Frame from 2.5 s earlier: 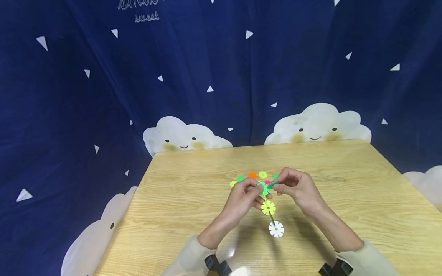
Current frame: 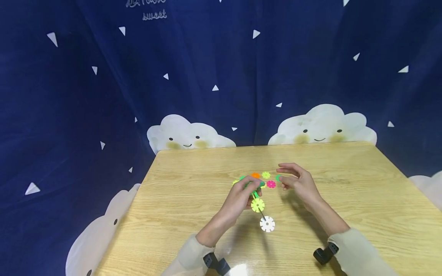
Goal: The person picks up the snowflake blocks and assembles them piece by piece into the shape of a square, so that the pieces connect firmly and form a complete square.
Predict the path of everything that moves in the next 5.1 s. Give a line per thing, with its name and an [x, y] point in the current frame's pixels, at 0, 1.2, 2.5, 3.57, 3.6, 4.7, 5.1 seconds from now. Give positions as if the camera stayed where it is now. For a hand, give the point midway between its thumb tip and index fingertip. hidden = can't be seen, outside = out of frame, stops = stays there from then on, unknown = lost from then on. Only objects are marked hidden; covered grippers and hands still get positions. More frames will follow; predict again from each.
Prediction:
multicolored snowflake block assembly: [258, 205] [258, 206] [262, 207] [261, 205] [261, 205] [264, 210] [265, 212]
left hand: [263, 183] [264, 183] [268, 183] [268, 183] [268, 183] [272, 188] [271, 189]
right hand: [280, 172] [271, 185] [274, 191] [278, 181] [278, 181] [274, 185] [274, 186]

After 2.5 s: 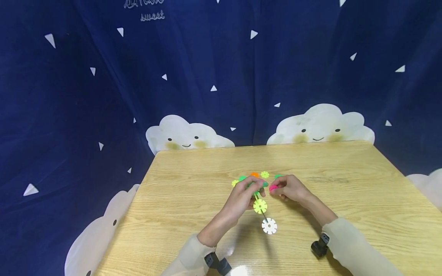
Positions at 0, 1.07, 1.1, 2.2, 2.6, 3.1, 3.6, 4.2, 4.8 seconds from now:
multicolored snowflake block assembly: [260, 206] [259, 205] [259, 205] [262, 209] [263, 212] [270, 214] [270, 214] [263, 213] [262, 213]
pink snowflake block: [273, 188] [275, 182] [275, 182] [273, 189] [273, 189] [273, 189] [268, 187] [264, 186] [264, 186]
right hand: [273, 191] [277, 180] [277, 180] [272, 185] [272, 185] [271, 184] [268, 179] [286, 166] [284, 168]

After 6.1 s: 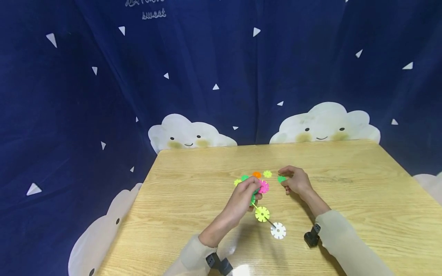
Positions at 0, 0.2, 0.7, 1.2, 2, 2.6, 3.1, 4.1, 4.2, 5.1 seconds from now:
pink snowflake block: [264, 187] [264, 187] [267, 187] [269, 188] [267, 189] [268, 191] [268, 193] [261, 195] [259, 195] [252, 193]
green snowflake block: [282, 179] [282, 180] [285, 185] [280, 182] [273, 180] [273, 183] [273, 185] hidden hidden hidden
right hand: [282, 178] [283, 180] [285, 184] [280, 180] [275, 179] [275, 181] [275, 184] [264, 182] [263, 179] [269, 171]

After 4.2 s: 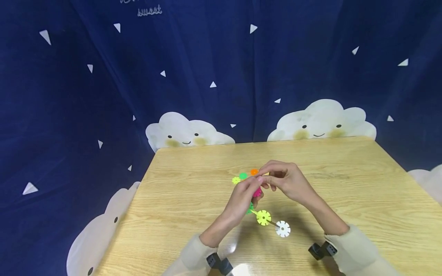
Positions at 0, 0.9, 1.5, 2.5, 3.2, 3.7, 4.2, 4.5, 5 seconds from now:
multicolored snowflake block assembly: [263, 217] [256, 216] [254, 215] [257, 216] [260, 217] [262, 218] stops
pink snowflake block: [257, 192] [249, 190] [247, 191] [251, 190] [253, 191] [255, 192] stops
yellow snowflake block: [260, 180] [260, 180] [260, 180] [264, 182] [271, 185] [271, 174] [265, 173] stops
left hand: [266, 183] [257, 182] [255, 182] [258, 183] [262, 183] [264, 185] stops
right hand: [261, 177] [267, 169] [262, 177] [263, 184] [273, 183] [270, 170] [266, 169] [265, 168] [262, 170]

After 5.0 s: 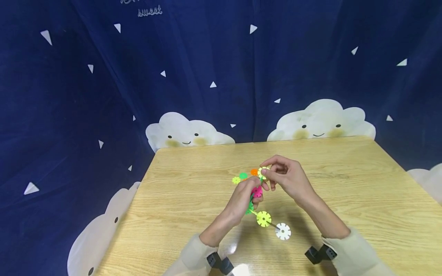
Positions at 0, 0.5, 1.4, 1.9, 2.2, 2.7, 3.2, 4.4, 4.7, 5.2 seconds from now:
multicolored snowflake block assembly: [264, 219] [264, 217] [261, 215] [253, 214] [250, 213] [248, 211] [247, 211] [250, 213] [249, 213] [245, 213]
pink snowflake block: [258, 192] [257, 191] [253, 196] [246, 194] [244, 192] [242, 190] stops
green snowflake block: [261, 181] [258, 183] [252, 186] [244, 185] [242, 183] [239, 182] [238, 182] [241, 183] [241, 184] hidden
yellow snowflake block: [263, 172] [260, 173] [247, 176] [244, 175] [240, 173] [238, 171] [238, 171] [242, 175] stops
left hand: [265, 186] [262, 185] [255, 178] [247, 177] [244, 172] [243, 170] [242, 170] [246, 172] [245, 172] [242, 172]
right hand: [263, 170] [261, 171] [249, 173] [251, 166] [257, 164] [259, 174] [258, 183] [257, 195] [257, 196] [260, 189]

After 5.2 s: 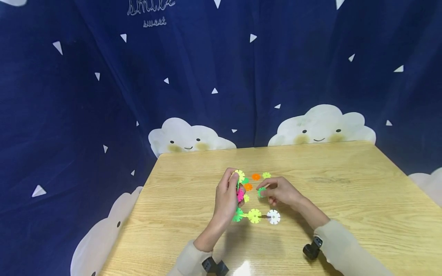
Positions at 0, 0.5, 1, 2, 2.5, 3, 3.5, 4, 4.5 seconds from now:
multicolored snowflake block assembly: [247, 215] [247, 217] [252, 216] [255, 218] [251, 218] [233, 215] [227, 213] [224, 213] [223, 212]
pink snowflake block: [241, 195] [241, 196] [245, 196] [250, 196] [247, 196] [234, 195] [227, 194] stops
yellow snowflake block: [240, 176] [240, 178] [243, 176] [246, 177] [245, 178] [231, 173] [222, 172] stops
green snowflake block: [261, 192] [261, 185] [258, 176] [255, 178] [251, 178] [237, 177] [233, 175] stops
left hand: [243, 175] [243, 177] [245, 176] [251, 174] [250, 174] [239, 174] [233, 171] stops
right hand: [261, 192] [261, 184] [261, 175] [260, 180] [255, 182] [255, 176] [252, 188] [246, 193] [245, 198]

